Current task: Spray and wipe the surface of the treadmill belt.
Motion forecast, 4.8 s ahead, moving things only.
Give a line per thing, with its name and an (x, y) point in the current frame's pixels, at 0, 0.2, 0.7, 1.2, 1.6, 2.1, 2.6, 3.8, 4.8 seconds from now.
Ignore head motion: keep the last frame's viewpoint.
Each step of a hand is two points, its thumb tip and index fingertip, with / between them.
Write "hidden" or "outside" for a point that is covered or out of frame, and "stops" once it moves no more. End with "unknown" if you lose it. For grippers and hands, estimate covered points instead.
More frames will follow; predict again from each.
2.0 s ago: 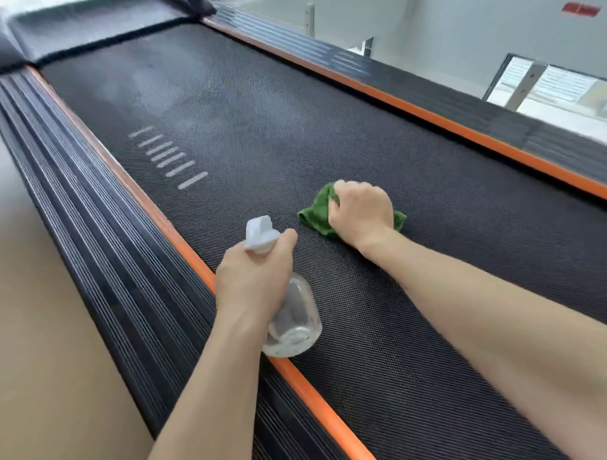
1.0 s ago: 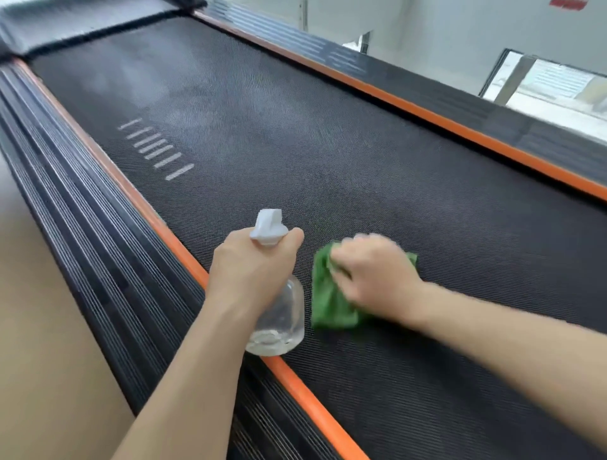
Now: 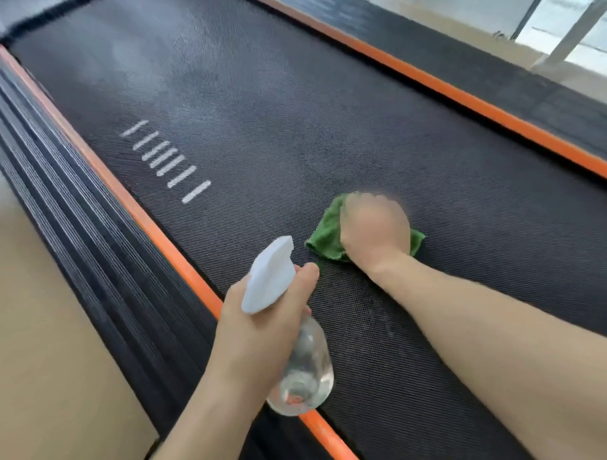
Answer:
clear spray bottle with white nozzle: (292, 337) (252, 311) (224, 276) (227, 300) (213, 357) (183, 332) (183, 298) (178, 252) (214, 233)
green cloth: (345, 230) (336, 232) (305, 300) (349, 219) (324, 355) (321, 302) (275, 304) (259, 262) (295, 168)
left hand: (317, 267)/(302, 293) (283, 245)/(268, 273) (266, 221)/(250, 249) (276, 248)/(266, 266) (264, 301)/(266, 309) (250, 285)/(249, 301) (237, 257)/(236, 272) (226, 212)/(224, 228) (235, 188)/(236, 210)
right hand: (347, 212)/(355, 218) (338, 211)/(345, 220) (303, 282)/(311, 288) (358, 199)/(364, 207) (319, 343)/(331, 352) (318, 285)/(331, 290) (259, 292)/(272, 292) (253, 251)/(262, 254) (299, 150)/(305, 159)

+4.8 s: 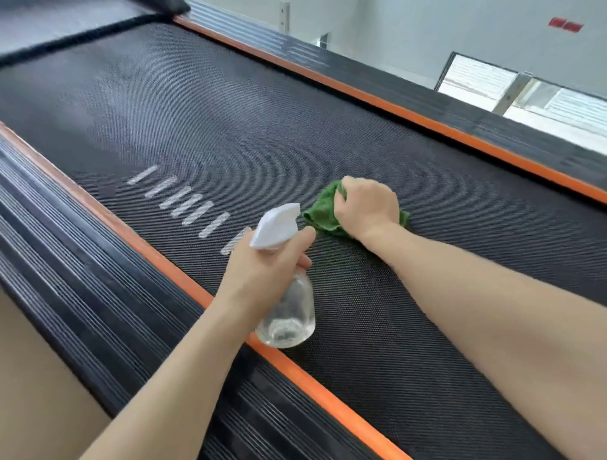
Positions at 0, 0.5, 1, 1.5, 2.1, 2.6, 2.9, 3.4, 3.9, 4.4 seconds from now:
clear spray bottle with white nozzle: (285, 286) (294, 287) (298, 288) (299, 288) (288, 288) (244, 263) (249, 271) (225, 259) (232, 258) (185, 250)
green cloth: (338, 209) (366, 243) (353, 304) (359, 287) (357, 321) (327, 259) (335, 315) (308, 224) (322, 307) (275, 285)
left hand: (309, 232)/(308, 257) (322, 237)/(318, 263) (328, 235)/(320, 262) (330, 234)/(321, 263) (314, 233)/(311, 256) (263, 200)/(261, 229) (282, 214)/(275, 247) (247, 197)/(246, 227) (246, 198)/(251, 227) (204, 184)/(208, 212)
right hand: (341, 190)/(348, 199) (364, 222)/(376, 231) (348, 288)/(364, 292) (360, 269)/(372, 277) (356, 306)/(369, 311) (330, 243)/(341, 254) (332, 299)/(349, 308) (306, 203)/(317, 211) (314, 288)/(332, 291) (271, 277)/(284, 276)

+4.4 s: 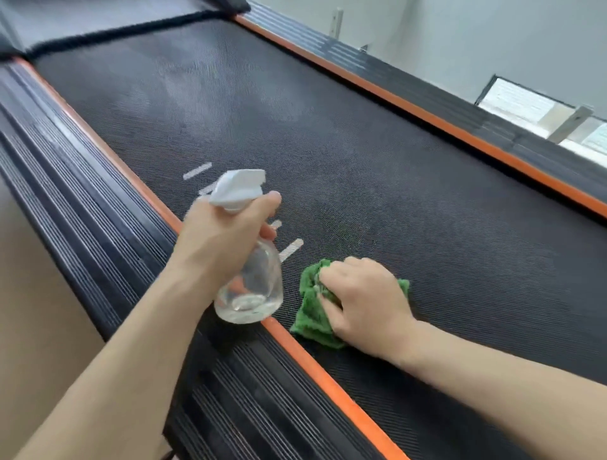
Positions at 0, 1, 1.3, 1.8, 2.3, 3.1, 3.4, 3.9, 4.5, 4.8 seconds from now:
clear spray bottle with white nozzle: (248, 258) (232, 268) (238, 281) (244, 287) (245, 289) (164, 313) (169, 318) (167, 289) (159, 219) (179, 212)
green cloth: (327, 304) (295, 258) (334, 342) (365, 372) (336, 330) (257, 265) (285, 294) (247, 242) (237, 218) (263, 267)
left hand: (276, 192)/(274, 221) (255, 200)/(256, 225) (268, 213)/(266, 240) (286, 222)/(268, 249) (280, 223)/(270, 262) (204, 234)/(202, 263) (205, 242)/(204, 271) (205, 223)/(204, 248) (199, 162)/(196, 188) (219, 155)/(210, 194)
right hand: (323, 294)/(337, 295) (286, 246)/(298, 251) (324, 331)/(339, 334) (356, 370)/(375, 377) (328, 323)/(343, 330) (249, 247)/(262, 251) (278, 295)/(291, 295) (239, 229)/(253, 232) (230, 204)/(241, 207) (255, 268)/(268, 270)

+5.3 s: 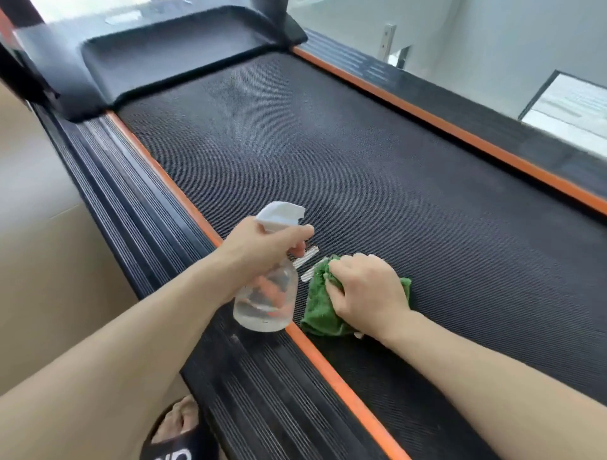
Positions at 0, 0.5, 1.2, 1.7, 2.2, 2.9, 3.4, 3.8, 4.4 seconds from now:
clear spray bottle with white nozzle: (270, 274) (275, 267) (301, 272) (305, 279) (291, 264) (263, 252) (274, 249) (292, 242) (264, 235)
green cloth: (334, 299) (347, 307) (372, 330) (364, 302) (366, 227) (318, 253) (327, 226) (336, 287) (322, 186)
left hand: (314, 228)/(304, 251) (315, 222)/(310, 241) (343, 235)/(329, 262) (354, 238)/(339, 259) (328, 218)/(319, 239) (295, 201)/(292, 225) (312, 203)/(304, 224) (326, 195)/(318, 221) (289, 188)/(286, 211)
right hand: (332, 281)/(343, 285) (344, 291)/(358, 296) (367, 318)/(383, 322) (366, 287)/(379, 294) (368, 214)/(373, 222) (315, 241)/(326, 247) (322, 214)/(330, 220) (334, 276)/(348, 279) (323, 167)/(330, 175)

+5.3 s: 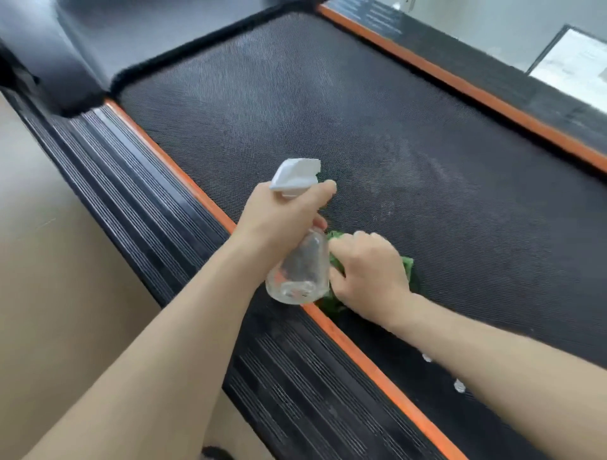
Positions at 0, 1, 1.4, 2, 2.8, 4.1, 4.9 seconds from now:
clear spray bottle with white nozzle: (298, 242) (285, 204) (306, 210) (277, 217) (295, 199) (286, 206) (133, 222)
green cloth: (347, 271) (347, 160) (333, 256) (376, 161) (340, 211) (334, 236) (245, 197)
left hand: (328, 182)/(320, 205) (323, 160)/(317, 176) (351, 174)/(333, 200) (328, 176)/(311, 192) (333, 152)/(321, 169) (330, 161)/(318, 182) (167, 149)/(176, 176)
right hand: (333, 257)/(345, 261) (353, 140)/(358, 148) (321, 234)/(335, 241) (389, 143)/(392, 151) (336, 199)/(345, 204) (330, 227)/(343, 230) (236, 186)/(248, 187)

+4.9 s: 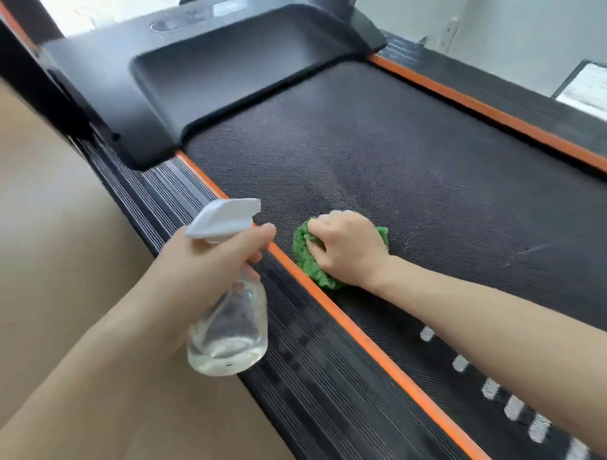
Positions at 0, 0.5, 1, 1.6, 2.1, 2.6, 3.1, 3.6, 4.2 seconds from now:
clear spray bottle with white nozzle: (228, 297) (221, 262) (247, 208) (253, 187) (208, 187) (174, 187) (180, 183) (194, 185) (221, 172)
green cloth: (321, 254) (330, 269) (312, 248) (315, 210) (286, 219) (242, 182) (245, 162) (254, 141) (280, 134)
left hand: (273, 219)/(265, 240) (256, 206)/(252, 230) (288, 164)/(280, 187) (301, 150)/(288, 171) (243, 145)/(242, 161) (206, 141)/(207, 160) (210, 138)/(209, 151) (221, 138)/(222, 153) (251, 130)/(251, 144)
right hand: (312, 242)/(324, 243) (324, 264)/(338, 269) (305, 244)/(319, 249) (311, 193)/(322, 197) (284, 211)/(294, 211) (238, 176)/(248, 177) (212, 154)/(227, 157) (249, 132)/(257, 136) (275, 125)/(284, 130)

